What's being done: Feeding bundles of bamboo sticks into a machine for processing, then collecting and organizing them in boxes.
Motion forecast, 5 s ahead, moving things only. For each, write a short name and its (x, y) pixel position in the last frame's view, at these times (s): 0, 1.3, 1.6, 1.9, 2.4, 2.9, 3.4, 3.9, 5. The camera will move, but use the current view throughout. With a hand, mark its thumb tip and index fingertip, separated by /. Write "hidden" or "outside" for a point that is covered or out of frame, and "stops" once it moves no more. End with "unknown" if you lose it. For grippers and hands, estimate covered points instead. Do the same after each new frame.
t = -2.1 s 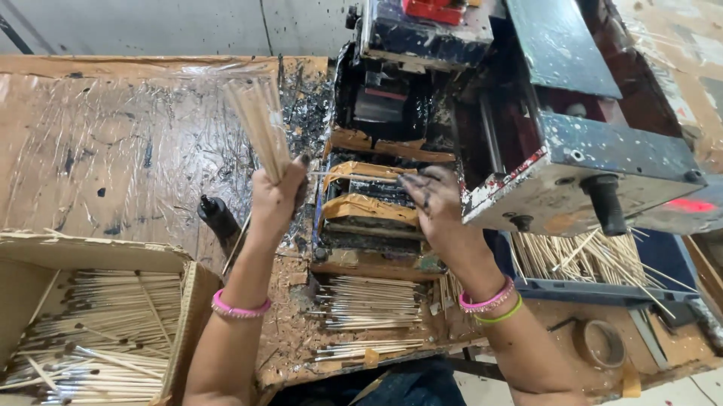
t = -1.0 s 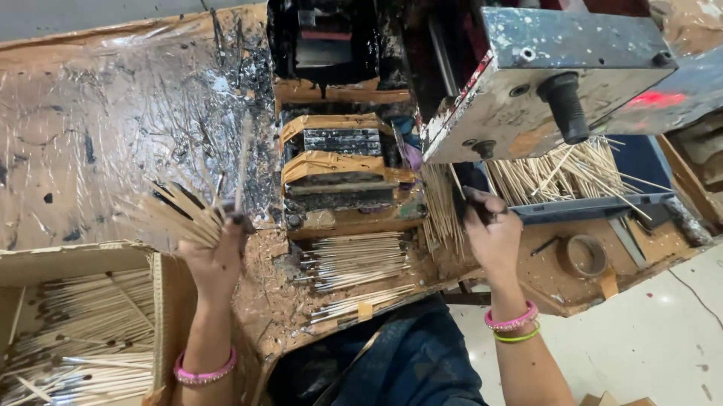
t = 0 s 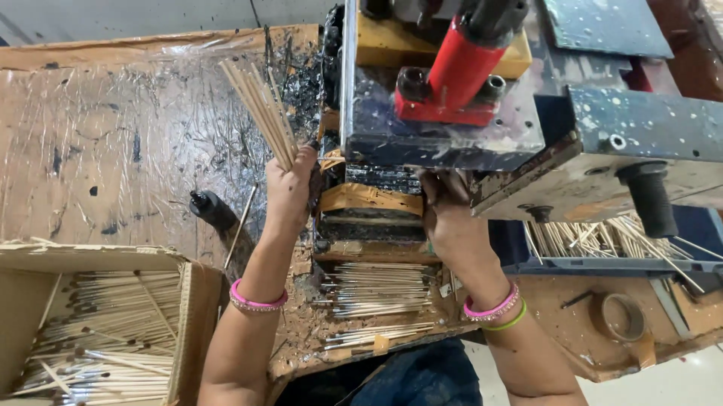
bundle of thin wooden sticks: (264, 116) (266, 223) (268, 109) (265, 108) (245, 149) (369, 295) (255, 115) (261, 123) (236, 130)
thin wooden stick: hidden (353, 255) (362, 162) (362, 161) (362, 161) hidden hidden hidden hidden
thin wooden stick: hidden hidden hidden hidden hidden (401, 276) (356, 161) (361, 168) hidden
left hand: (307, 157)/(300, 175) (295, 256)/(295, 271) (305, 147)/(305, 169) (311, 149)/(307, 169) (286, 179)/(302, 194) (359, 294)/(356, 292) (298, 147)/(303, 177) (299, 152)/(302, 181) (289, 172)/(284, 183)
right hand: (433, 204)/(419, 170) (418, 259)/(411, 247) (437, 194)/(411, 169) (433, 202)/(424, 177) (437, 188)/(443, 183) (439, 279)/(436, 255) (427, 189)/(403, 164) (413, 183)/(423, 193) (423, 198)/(396, 181)

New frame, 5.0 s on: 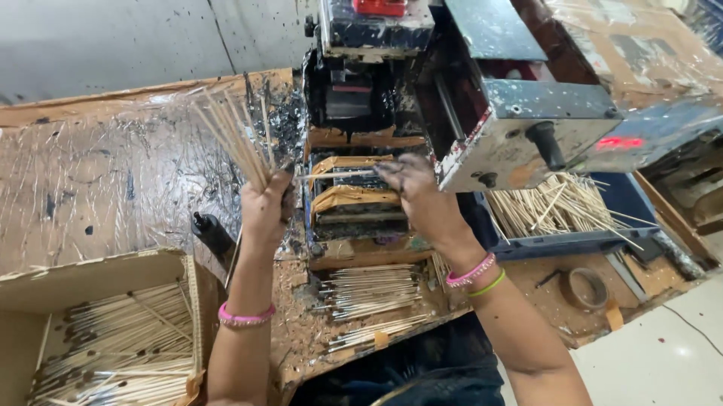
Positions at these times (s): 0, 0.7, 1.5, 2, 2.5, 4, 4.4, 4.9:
bundle of thin wooden sticks: (239, 141) (263, 131) (286, 225) (268, 142) hidden (252, 134) (251, 135) (257, 325)
thin wooden stick: hidden hidden (349, 239) hidden hidden hidden (349, 162) (378, 323)
left hand: (286, 175)/(283, 184) (292, 158)/(297, 179) (291, 254)/(293, 263) (297, 170)/(299, 173) (282, 183)/(285, 187) (283, 157)/(291, 176) (288, 163)/(292, 185) (309, 328)/(314, 336)
right hand: (404, 183)/(380, 170) (414, 165)/(417, 163) (407, 228)/(403, 219) (419, 200)/(410, 179) (415, 187)/(410, 161) (404, 194)/(400, 183) (399, 171)/(409, 176) (436, 318)/(439, 304)

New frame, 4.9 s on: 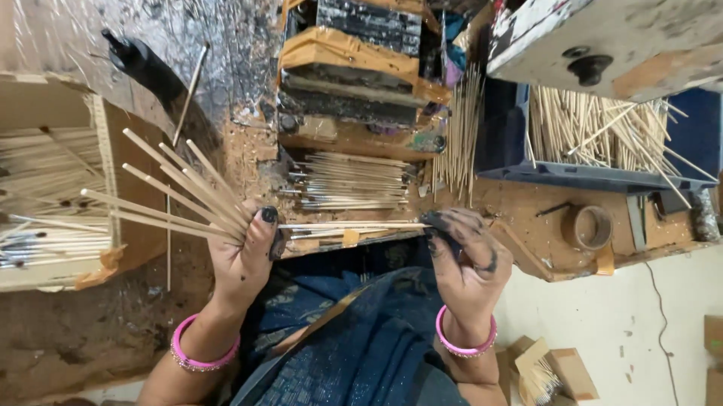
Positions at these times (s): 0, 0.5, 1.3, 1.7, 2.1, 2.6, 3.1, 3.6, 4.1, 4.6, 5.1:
bundle of thin wooden sticks: (186, 197) (198, 208) (178, 154) (299, 133) outside outside outside (292, 161) outside outside outside
thin wooden stick: (352, 226) (365, 237) (487, 113) hidden hidden hidden hidden hidden hidden hidden hidden
thin wooden stick: hidden hidden (196, 105) (385, 150) outside hidden hidden hidden hidden hidden hidden
thin wooden stick: hidden hidden hidden hidden hidden hidden hidden (349, 118) outside hidden hidden
left hand: (260, 213)/(269, 222) (275, 230)/(276, 241) (216, 153)/(224, 141) (307, 165)/(307, 159) outside outside (254, 17)/(268, 42) (283, 122)/(284, 119) outside outside (202, 18)/(213, 3)
right hand: (429, 235)/(440, 220) (441, 247)/(453, 233) (489, 178)/(510, 159) (432, 162)/(436, 144) (446, 17)/outside (446, 48)/(453, 18) (463, 54)/(461, 42) (435, 153)/(452, 117) (424, 30)/outside (441, 45)/(441, 31) (516, 99)/(526, 87)

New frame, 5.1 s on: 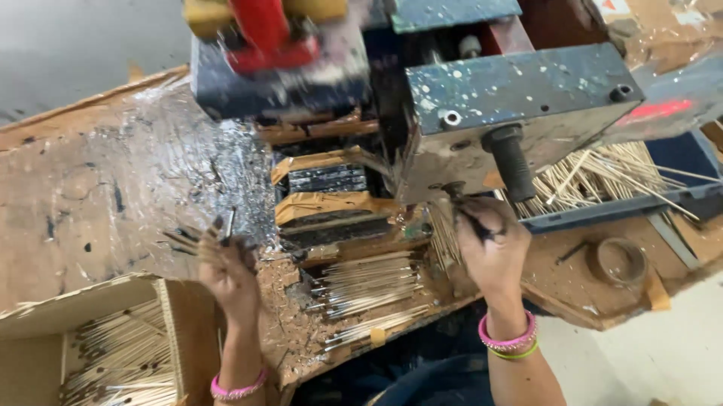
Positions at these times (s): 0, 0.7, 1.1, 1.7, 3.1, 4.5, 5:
bundle of thin wooden sticks: (194, 242) (192, 176) (225, 149) (249, 262) (221, 151) (205, 151) (206, 147)
left hand: (227, 241)/(233, 228) (240, 193)/(253, 211) (264, 173)/(266, 191) (255, 265)/(258, 254) (263, 170)/(268, 183) (255, 176)/(258, 196) (246, 173)/(255, 176)
right hand: (456, 217)/(459, 208) (371, 209)/(348, 193) (393, 197)/(382, 180) (422, 221)/(429, 217) (387, 191)/(378, 176) (378, 196)/(348, 171) (382, 188)/(377, 174)

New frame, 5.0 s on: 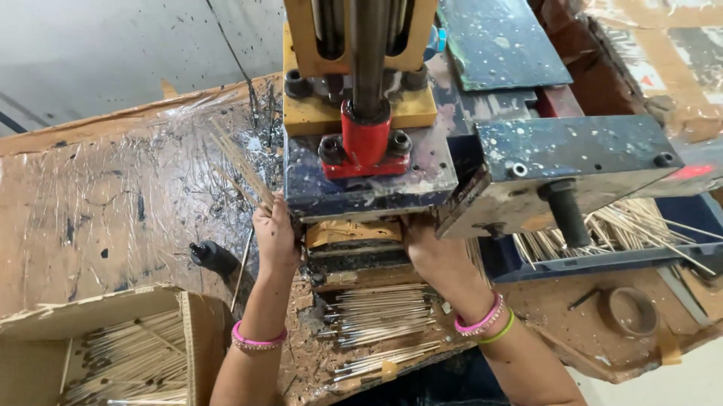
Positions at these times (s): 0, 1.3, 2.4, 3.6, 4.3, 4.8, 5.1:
bundle of thin wooden sticks: (243, 167) (249, 169) (249, 288) (256, 168) (241, 189) (229, 206) (244, 180)
thin wooden stick: hidden (336, 204) (483, 274) hidden hidden hidden hidden
thin wooden stick: hidden hidden hidden hidden (380, 310) (323, 212) (312, 197)
left hand: (277, 195)/(285, 200) (280, 200)/(287, 217) (269, 314)/(276, 309) (290, 198)/(291, 213) (344, 318)/(343, 327) (275, 210)/(281, 231) (285, 190)/(287, 210)
right hand: (414, 225)/(411, 212) (407, 228)/(384, 203) (489, 302)/(493, 281) (413, 231)/(408, 216) (446, 305)/(440, 292) (397, 227)/(373, 209) (404, 227)/(394, 212)

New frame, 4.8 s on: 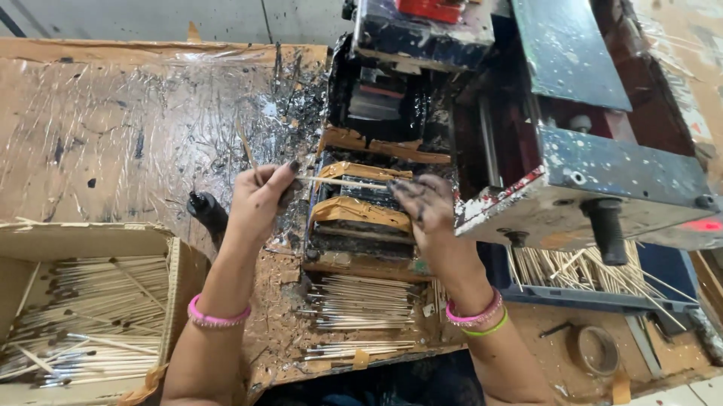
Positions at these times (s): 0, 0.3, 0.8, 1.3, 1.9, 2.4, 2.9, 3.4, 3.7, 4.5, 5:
bundle of thin wooden sticks: (251, 158) (269, 135) hidden hidden hidden hidden hidden hidden hidden hidden hidden
thin wooden stick: (343, 183) (333, 167) (359, 177) hidden hidden hidden hidden hidden hidden hidden hidden
thin wooden stick: hidden hidden hidden (400, 286) (355, 181) (353, 222) (349, 275) (381, 367) (397, 379) hidden hidden
left hand: (295, 171)/(297, 194) (307, 155)/(306, 175) (292, 174)/(295, 180) (356, 296)/(365, 295) (299, 166)/(304, 183) (307, 159)/(309, 175) (126, 275)/(126, 257) (98, 336)/(83, 321) (107, 327)/(85, 307) (92, 358)/(89, 341) (121, 351)/(122, 340)
right hand: (413, 212)/(394, 189) (418, 215)/(411, 198) (421, 206)/(430, 199) (435, 299)/(435, 282) (419, 209)/(400, 195) (420, 212)/(424, 210) (425, 296)/(420, 276) (476, 379)/(475, 361) (491, 395)/(489, 376) unknown

